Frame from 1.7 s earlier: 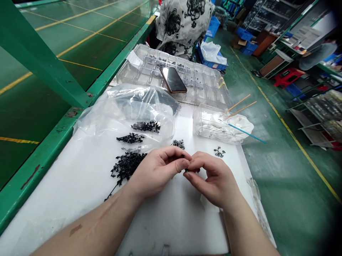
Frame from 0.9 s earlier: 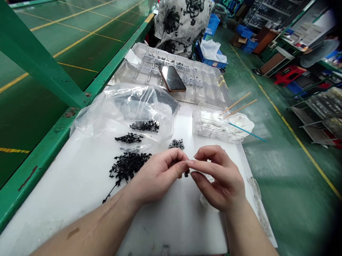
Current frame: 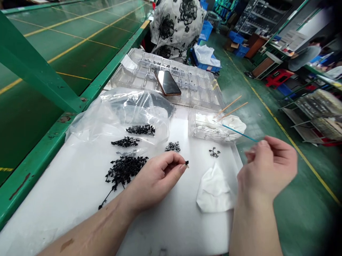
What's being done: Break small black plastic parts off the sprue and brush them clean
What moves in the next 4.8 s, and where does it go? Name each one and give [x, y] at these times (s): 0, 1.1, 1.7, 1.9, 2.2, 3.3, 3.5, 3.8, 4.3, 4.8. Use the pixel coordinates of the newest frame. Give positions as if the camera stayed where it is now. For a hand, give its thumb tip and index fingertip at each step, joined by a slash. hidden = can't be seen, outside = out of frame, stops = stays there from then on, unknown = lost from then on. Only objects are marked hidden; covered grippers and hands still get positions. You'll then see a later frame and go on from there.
thin blue-handled brush: [242, 134] [239, 131] [226, 142] [221, 146] [218, 149] [238, 133] [240, 135] stops
small black plastic part: [186, 163] [186, 164] [177, 149] [177, 149] [178, 150] [176, 152] [174, 152] [172, 150] [178, 155] [182, 157]
left hand: [185, 165]/[183, 172] [186, 165]/[183, 172] [176, 152]/[176, 157] [175, 153]/[177, 158] [176, 153]/[177, 158] [178, 153]/[175, 158] [175, 151]/[172, 158] [173, 149]/[171, 156] [177, 155]/[177, 160] [182, 159]/[181, 165]
right hand: [256, 143]/[262, 141] [262, 134]/[259, 138] [261, 142]/[256, 142] [257, 143]/[250, 143] [250, 145]/[247, 144] [261, 136]/[260, 142] [257, 140]/[267, 140] [180, 160]/[177, 159] [179, 157]/[180, 160] [193, 160]/[196, 158]

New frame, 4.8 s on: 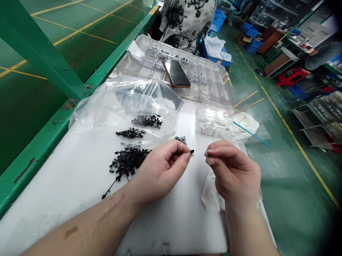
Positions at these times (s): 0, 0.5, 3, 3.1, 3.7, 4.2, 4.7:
left hand: [191, 154]/[190, 160] [192, 156]/[192, 164] [150, 148]/[149, 141] [135, 140]/[135, 132] [140, 143]/[142, 132] [141, 141]/[142, 134] [137, 166]/[139, 158]
right hand: [203, 156]/[207, 154] [192, 158]/[194, 154] unknown

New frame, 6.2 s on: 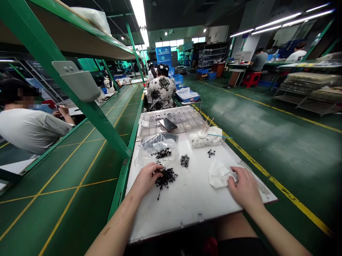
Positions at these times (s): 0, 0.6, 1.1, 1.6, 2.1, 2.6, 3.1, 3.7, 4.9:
small black plastic part: hidden hidden [160, 166] [179, 165] [201, 159] [193, 157] [194, 158] [197, 157] [196, 160]
left hand: [163, 172]/[163, 170] [162, 171]/[160, 171] [161, 166]/[160, 167] [184, 164]/[181, 158] [204, 155]/[206, 156] [194, 155]/[196, 153] [191, 153]/[193, 155] [195, 157]/[198, 158] [196, 159]/[199, 163]
right hand: [231, 177]/[230, 169] [231, 177]/[230, 170] [231, 177]/[230, 170] [231, 178]/[230, 171] [207, 143]/[207, 135] [196, 159]/[195, 156] [197, 157]/[196, 157] [200, 157]/[198, 154] [199, 162]/[195, 158]

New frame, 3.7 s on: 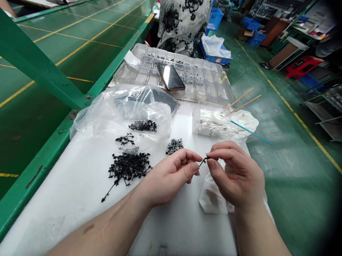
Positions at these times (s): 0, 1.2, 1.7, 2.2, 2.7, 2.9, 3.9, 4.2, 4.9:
thin blue-handled brush: [251, 132] [251, 132] [251, 132] [249, 130] [247, 128] [249, 128] [235, 145] [234, 145] [248, 126]
small black plastic part: [203, 161] [199, 167] [200, 164] [192, 153] [192, 153] [191, 152] [186, 146] stops
left hand: [201, 162]/[202, 163] [200, 167]/[201, 174] [199, 168]/[203, 171] [193, 154]/[189, 159] [194, 154]/[189, 160] [193, 154]/[189, 160] [185, 152]/[186, 155] [185, 152]/[187, 155] [186, 148]/[185, 152]
right hand: [207, 161]/[207, 158] [202, 171]/[199, 166] [200, 163]/[203, 165] unknown

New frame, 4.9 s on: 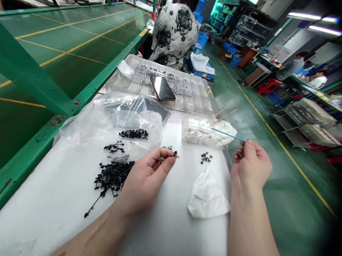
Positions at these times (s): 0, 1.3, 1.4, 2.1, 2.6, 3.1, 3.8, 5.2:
thin blue-handled brush: [229, 135] [223, 140] [223, 140] [223, 140] [223, 140] [223, 140] [223, 140] [226, 137]
small black plastic part: [175, 153] [178, 156] [180, 157] [173, 151] [179, 156] [187, 165] [188, 169] [178, 160]
left hand: [176, 156]/[175, 160] [177, 160]/[179, 161] [178, 162]/[180, 164] [173, 156]/[174, 157] [178, 160]/[178, 162] [184, 169]/[186, 174] [181, 168]/[185, 172] [178, 160]/[174, 170]
right hand: [248, 139]/[248, 143] [173, 160]/[172, 163] [172, 160]/[172, 164] [174, 161]/[173, 163] [184, 157]/[183, 158] [192, 166]/[191, 164] [188, 171]/[187, 168] [242, 143]/[241, 147]

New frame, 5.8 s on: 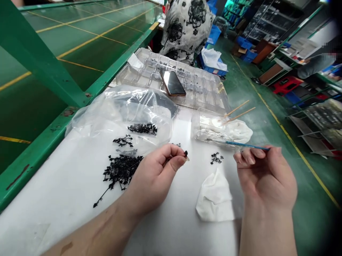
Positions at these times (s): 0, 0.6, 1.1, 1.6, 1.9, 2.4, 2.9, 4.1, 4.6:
thin blue-handled brush: [240, 144] [227, 151] [229, 151] [252, 135] [247, 138] [246, 141] stops
small black plastic part: [185, 153] [186, 154] [187, 154] [183, 152] [181, 151] [178, 146] [188, 157] [196, 168] [218, 158]
left hand: [184, 155]/[183, 163] [183, 156]/[183, 163] [183, 156]/[183, 164] [182, 153]/[180, 162] [181, 151]/[177, 159] [178, 148]/[176, 155] [184, 159]/[186, 166] [190, 166]/[189, 171] [183, 158]/[188, 153]
right hand: [274, 147]/[266, 154] [266, 151]/[261, 158] [269, 151]/[262, 158] [277, 144]/[274, 151] [271, 143]/[268, 152] [194, 155]/[192, 149] [194, 156]/[194, 155] [195, 171]/[197, 170] [220, 153]/[221, 156]

